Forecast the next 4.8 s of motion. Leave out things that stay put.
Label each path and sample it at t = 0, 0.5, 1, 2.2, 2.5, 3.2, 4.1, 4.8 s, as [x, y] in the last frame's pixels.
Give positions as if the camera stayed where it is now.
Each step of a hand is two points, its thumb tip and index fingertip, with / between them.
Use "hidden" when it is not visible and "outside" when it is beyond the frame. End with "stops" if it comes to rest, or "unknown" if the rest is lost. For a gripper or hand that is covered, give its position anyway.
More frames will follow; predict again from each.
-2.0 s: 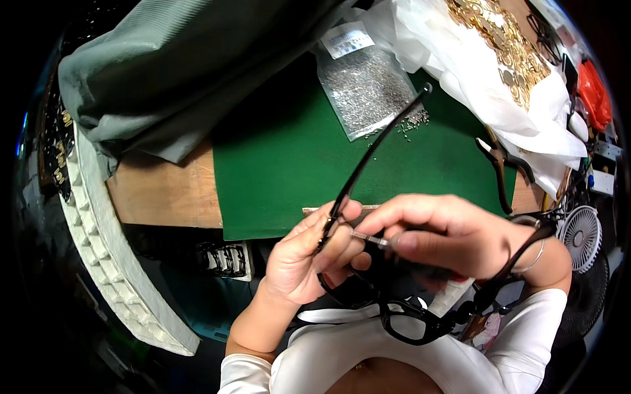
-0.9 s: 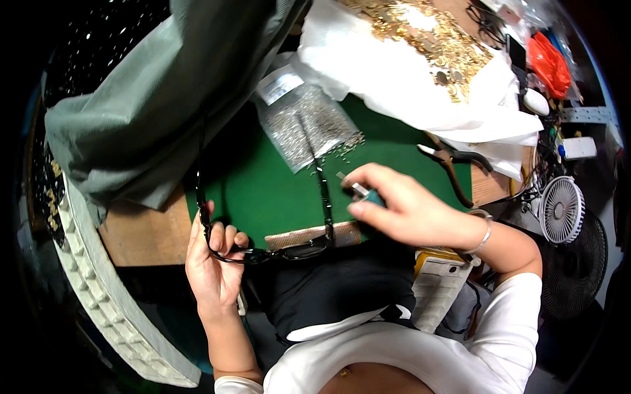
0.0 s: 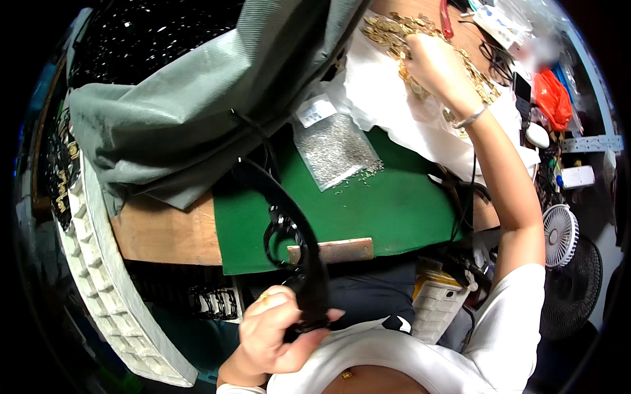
black eyeglass frame: [294, 251] [307, 249] [305, 258] [298, 273] [310, 286] [352, 316] [356, 328] [355, 324]
teal electric screwdriver: [414, 57] [398, 238] [396, 248] [400, 198] [391, 202] [370, 212] [371, 287] [407, 224]
gold hinge ornament: hidden [354, 264] [349, 266] [251, 298] [265, 293] [294, 282] [306, 277] [290, 294]
left hand: [321, 324]/[314, 308] [344, 275]/[339, 253] [342, 273]/[346, 258] [258, 304]/[238, 256] [217, 299]/[232, 296] [279, 269]/[316, 259] [296, 254]/[328, 240] [272, 257]/[298, 286]
right hand: [413, 56]/[414, 52] [364, 259]/[370, 250] [357, 268]/[370, 246] [396, 211]/[390, 185] [385, 207]/[380, 188] [379, 219]/[363, 197] [349, 271]/[332, 271] [392, 230]/[382, 211]

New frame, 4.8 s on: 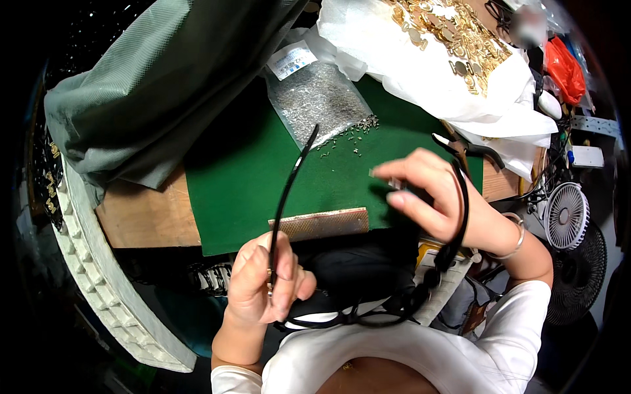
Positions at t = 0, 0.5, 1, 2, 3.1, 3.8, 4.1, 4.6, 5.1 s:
black eyeglass frame: [348, 317] [338, 328] [341, 318] [338, 266] hidden hidden [123, 252] stops
black eyeglass frame: hidden hidden hidden hidden hidden hidden hidden [171, 310] [273, 247]
teal electric screwdriver: [414, 193] [393, 167] [389, 226] [370, 203] [379, 149] [418, 159] [416, 177] [414, 37] [468, 184]
gold hinge ornament: [270, 281] [247, 272] [288, 254] [313, 234] hidden hidden hidden hidden [121, 188]
left hand: [246, 236]/[280, 270] [234, 257]/[285, 222] [271, 232]/[317, 210] [302, 242]/[295, 208] outside unknown
right hand: [396, 200]/[383, 177] [384, 179]/[372, 157] [371, 227]/[346, 207] [355, 215]/[346, 202] [359, 158]/[349, 145] [398, 166]/[382, 155] [395, 182]/[380, 170] [412, 40]/[419, 39] [411, 229]/[420, 202]

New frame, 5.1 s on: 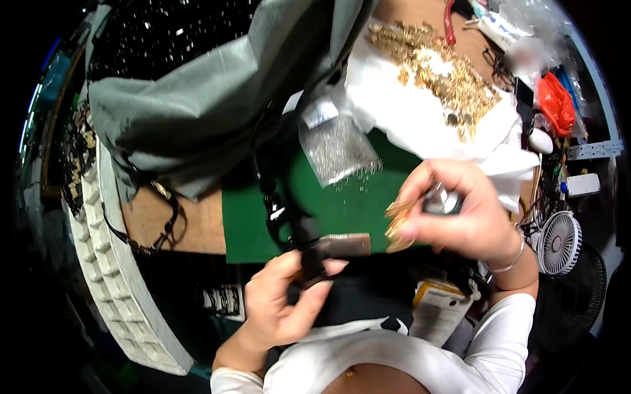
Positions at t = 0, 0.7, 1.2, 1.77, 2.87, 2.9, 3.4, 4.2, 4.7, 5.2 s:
black eyeglass frame: [301, 246] [311, 247] [291, 255] [292, 255] [352, 313] [352, 313] [355, 316] [355, 314] [372, 285] [355, 301]
teal electric screwdriver: [442, 201] [390, 221] [408, 222] [400, 206] [383, 278] [380, 280] [377, 284] [397, 264] [393, 225] [388, 196]
gold hinge ornament: [398, 225] [342, 257] [269, 266] [236, 269] [307, 276] [305, 277] [309, 278] [306, 267] [320, 265] [302, 257]
left hand: [325, 283]/[313, 245] [346, 264]/[348, 246] [279, 276]/[290, 272] [231, 265]/[240, 244] [304, 246]/[339, 236] [305, 246]/[340, 237] [309, 242]/[341, 235] [300, 241]/[332, 238] [311, 269]/[341, 236] [297, 243]/[335, 225]
right hand: [402, 231]/[409, 215] [349, 253]/[360, 220] [377, 253]/[373, 206] [394, 220]/[391, 193] [367, 261]/[342, 260] [364, 265]/[336, 268] [354, 265]/[331, 262] [378, 253]/[365, 255] [389, 203]/[386, 188] [396, 207]/[380, 181]

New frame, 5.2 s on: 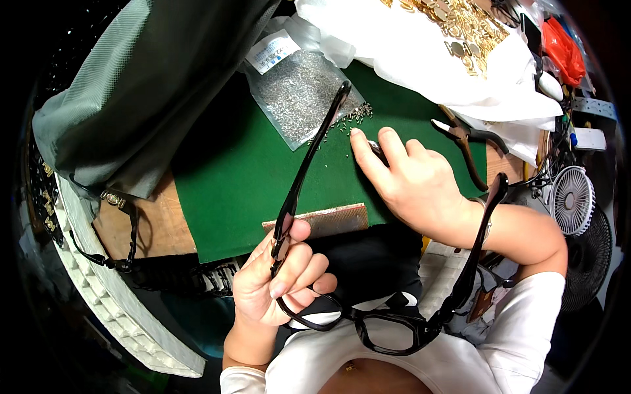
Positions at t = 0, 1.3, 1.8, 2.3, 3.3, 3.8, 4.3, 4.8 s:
black eyeglass frame: [350, 313] [283, 266] [271, 240] [259, 270] [294, 251] [275, 265] [290, 289] [359, 323]
teal electric screwdriver: [380, 154] [396, 195] [413, 169] [467, 55] [396, 213] [366, 168] [376, 165] [385, 162]
gold hinge ornament: [273, 264] [201, 238] hidden hidden hidden hidden hidden hidden
gold hinge ornament: hidden hidden hidden hidden [338, 269] [221, 279] [251, 293] [281, 304]
left hand: [264, 245]/[310, 212] [195, 229]/[212, 197] [330, 259]/[318, 237] [297, 342]/[269, 288] [341, 268]/[337, 249] [229, 315]/[238, 265] [162, 313]/[195, 306] [268, 258]/[296, 271]
right hand: [392, 167]/[367, 136] [374, 188]/[363, 185] [406, 182]/[405, 164] [463, 52]/[470, 49] [336, 266]/[333, 195] [366, 190]/[360, 143] [382, 172]/[371, 146] [386, 174]/[363, 145]

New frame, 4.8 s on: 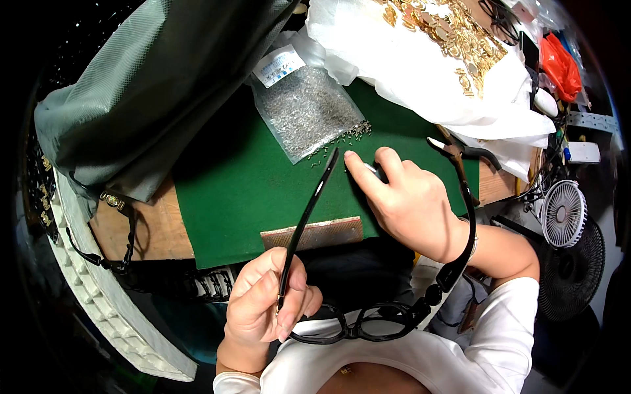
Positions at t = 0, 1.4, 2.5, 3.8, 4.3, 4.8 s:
black eyeglass frame: [352, 329] [347, 334] [318, 331] [351, 323] [354, 304] [132, 268]
teal electric screwdriver: [380, 175] [362, 288] [367, 164] [357, 290] [360, 273] [346, 196]
gold hinge ornament: [278, 310] [287, 269] [226, 286] [286, 259] [297, 245] [130, 241]
left hand: [267, 267]/[293, 280] [274, 245]/[310, 224] [208, 282]/[248, 250] [272, 251]/[310, 219] [304, 261]/[295, 214] [117, 280]/[105, 279]
right hand: [380, 187]/[358, 159] [331, 268]/[317, 266] [356, 179]/[343, 155] [328, 270]/[310, 266] [330, 259]/[319, 252] [340, 200]/[335, 187]

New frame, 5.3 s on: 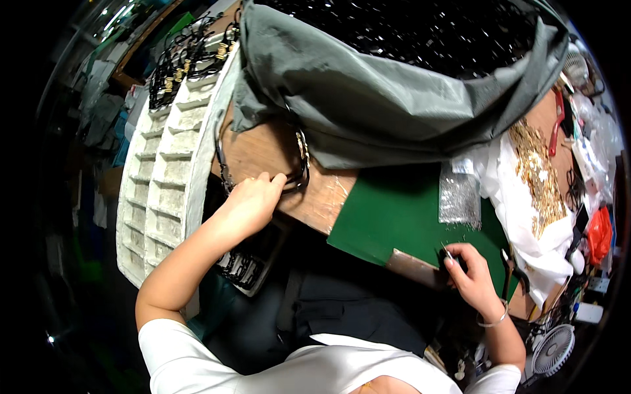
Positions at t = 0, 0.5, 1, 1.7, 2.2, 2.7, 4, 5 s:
black eyeglass frame: [276, 182] [194, 82] hidden hidden hidden hidden hidden hidden
black eyeglass frame: [256, 182] [188, 87] hidden hidden hidden hidden hidden hidden
black eyeglass frame: hidden hidden hidden hidden [354, 147] [429, 241] [438, 262] [403, 299]
teal electric screwdriver: [456, 264] [453, 259] [479, 237] [482, 260] [542, 229] [555, 237] [494, 264] [487, 254]
gold hinge ornament: [302, 143] [210, 71] hidden hidden hidden hidden hidden hidden
gold hinge ornament: [215, 113] [172, 84] hidden hidden hidden hidden hidden hidden
gold hinge ornament: hidden hidden hidden hidden hidden [544, 229] [444, 277] hidden
left hand: [267, 199]/[269, 185] [193, 102]/[201, 89] [391, 84]/[415, 58] [455, 54]/[436, 46] [329, 62]/[346, 29] [425, 274]/[418, 243] [441, 282]/[444, 275] [369, 235]/[378, 252]
right hand: [448, 262]/[448, 256] [444, 257]/[445, 248] [465, 234]/[466, 224] [473, 259]/[470, 248] [535, 229]/[542, 232] [546, 232]/[549, 224] [477, 273]/[475, 248] [472, 262]/[476, 245]

